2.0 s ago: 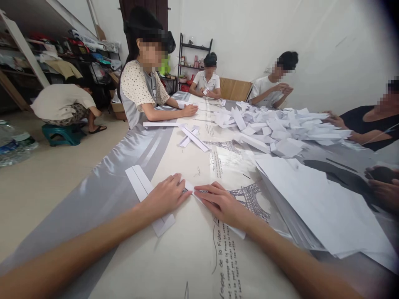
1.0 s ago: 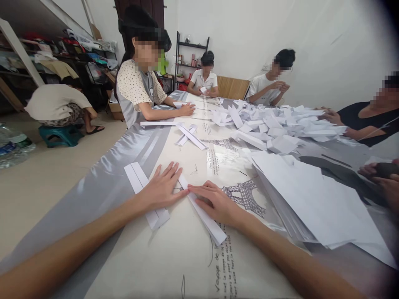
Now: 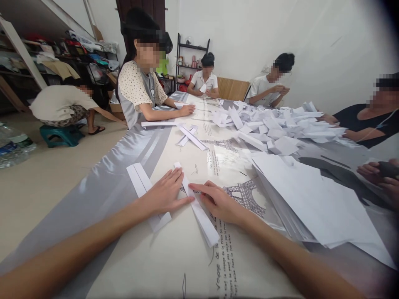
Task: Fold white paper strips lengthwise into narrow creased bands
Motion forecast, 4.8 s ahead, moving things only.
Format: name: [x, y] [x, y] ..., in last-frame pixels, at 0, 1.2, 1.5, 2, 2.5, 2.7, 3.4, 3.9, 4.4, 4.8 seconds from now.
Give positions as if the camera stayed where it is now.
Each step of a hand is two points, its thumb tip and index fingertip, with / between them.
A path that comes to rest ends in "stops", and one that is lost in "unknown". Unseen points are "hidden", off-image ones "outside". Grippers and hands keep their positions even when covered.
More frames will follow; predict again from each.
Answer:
left hand: [195, 200]/[186, 175] [201, 210]/[195, 185] [204, 223]/[196, 182] [204, 233]/[194, 184] [205, 235]/[195, 187] [206, 237]/[194, 196] [208, 254]/[194, 196] [206, 226]/[193, 199] [198, 213]/[188, 178] [189, 194]/[186, 176]
right hand: [203, 194]/[190, 186] [199, 201]/[189, 184] stops

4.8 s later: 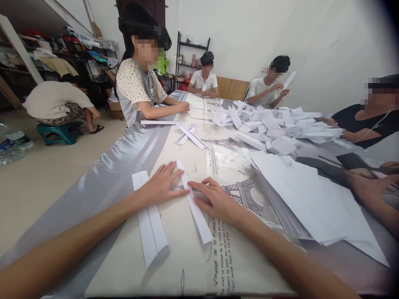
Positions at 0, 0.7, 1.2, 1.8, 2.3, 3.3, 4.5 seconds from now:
white folded paper strip: [191, 198] [192, 198] [192, 197] [196, 196] [197, 188] [196, 192] [192, 188]
left hand: [189, 192]/[185, 175] [189, 192]/[182, 167] [189, 191]/[181, 167] [183, 180]/[178, 177] [180, 175]/[177, 176] [179, 183]/[179, 183] [185, 191]/[183, 181]
right hand: [197, 200]/[189, 185] [196, 199]/[189, 185] [194, 202]/[192, 181] [202, 207]/[197, 203] [209, 196]/[201, 193] [210, 191]/[206, 193] [205, 198]/[203, 204]

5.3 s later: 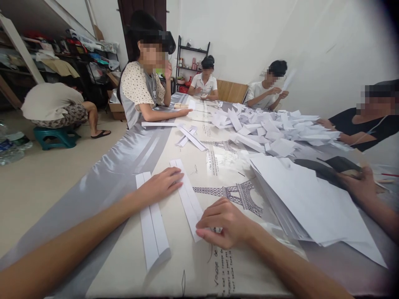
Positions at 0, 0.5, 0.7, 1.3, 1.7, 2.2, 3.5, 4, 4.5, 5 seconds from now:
left hand: [182, 183]/[185, 178] [181, 183]/[185, 180] [181, 184]/[185, 179] [184, 197]/[186, 176] [183, 191]/[185, 171] [185, 186]/[181, 173] [176, 178]/[181, 174] [177, 180]/[183, 174] [177, 181]/[185, 175] [180, 184]/[186, 174]
right hand: [195, 231]/[200, 233] [192, 232]/[182, 221] [192, 240]/[179, 225] [193, 241]/[178, 226] [192, 235]/[178, 223] [200, 203]/[196, 189] [201, 204]/[195, 193] [198, 210]/[187, 197] [196, 210]/[186, 206] [195, 211]/[184, 205]

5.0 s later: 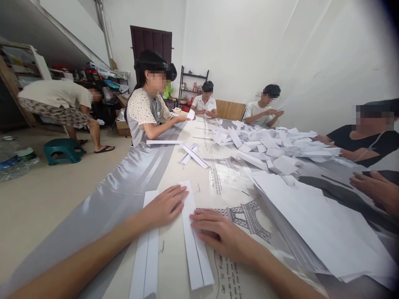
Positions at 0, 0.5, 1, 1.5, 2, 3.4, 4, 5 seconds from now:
white folded paper strip: [193, 226] [192, 226] [192, 228] [204, 223] [198, 226] [189, 228] stops
white folded paper strip: [147, 242] [147, 242] [147, 242] [152, 233] [161, 225] [172, 222] stops
left hand: [184, 204]/[190, 194] [187, 211]/[190, 192] [185, 207]/[190, 191] [173, 195]/[171, 188] [177, 192]/[177, 190] [184, 204]/[187, 195] stops
right hand: [200, 236]/[189, 229] [193, 250]/[185, 234] [194, 280]/[181, 236] [201, 233]/[196, 234] [198, 241]/[190, 230] outside/[184, 267] [192, 285]/[191, 291] [202, 243]/[186, 238]

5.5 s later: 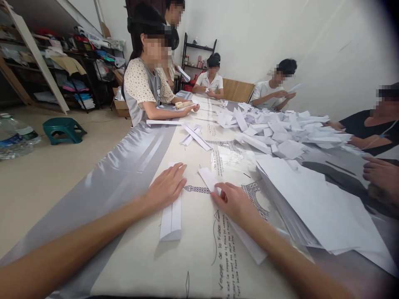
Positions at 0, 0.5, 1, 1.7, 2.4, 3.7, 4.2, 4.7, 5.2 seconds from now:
white folded paper strip: [224, 206] [196, 200] [195, 201] [187, 210] [187, 208] [186, 199] [186, 197] [186, 194] [187, 193]
left hand: [185, 179]/[189, 167] [190, 187]/[191, 176] [189, 186]/[191, 175] [188, 184]/[190, 174] [186, 183]/[190, 173] [183, 178]/[185, 168] stops
right hand: [215, 192]/[216, 195] [201, 205]/[196, 189] [204, 206]/[195, 194] [196, 212]/[188, 200] [195, 208]/[186, 194] [196, 244]/[185, 245] [186, 235]/[182, 242] [185, 222]/[179, 219] [189, 232]/[183, 231]

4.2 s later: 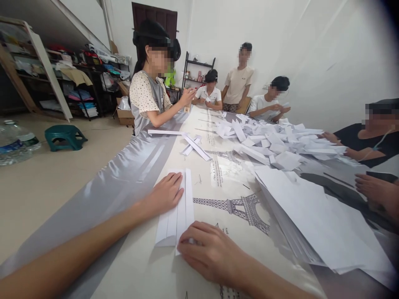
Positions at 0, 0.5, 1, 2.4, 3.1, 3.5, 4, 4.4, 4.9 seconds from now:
white folded paper strip: [186, 209] [186, 206] [187, 205] [203, 185] [205, 193] [202, 194] [200, 195] [199, 194] [197, 194]
left hand: [184, 189]/[186, 179] [184, 189]/[185, 179] [184, 189]/[185, 179] [193, 202]/[200, 191] [192, 211]/[189, 216] [192, 214]/[191, 218] [190, 216]/[184, 222] [191, 215]/[184, 222] [190, 212]/[182, 220]
right hand: [185, 251]/[182, 258] [185, 236]/[178, 233] [189, 247]/[182, 246] [213, 209]/[207, 210] [207, 216]/[210, 224] [206, 218]/[213, 227] [202, 223]/[206, 227] [204, 221]/[205, 225] [205, 221]/[203, 223]

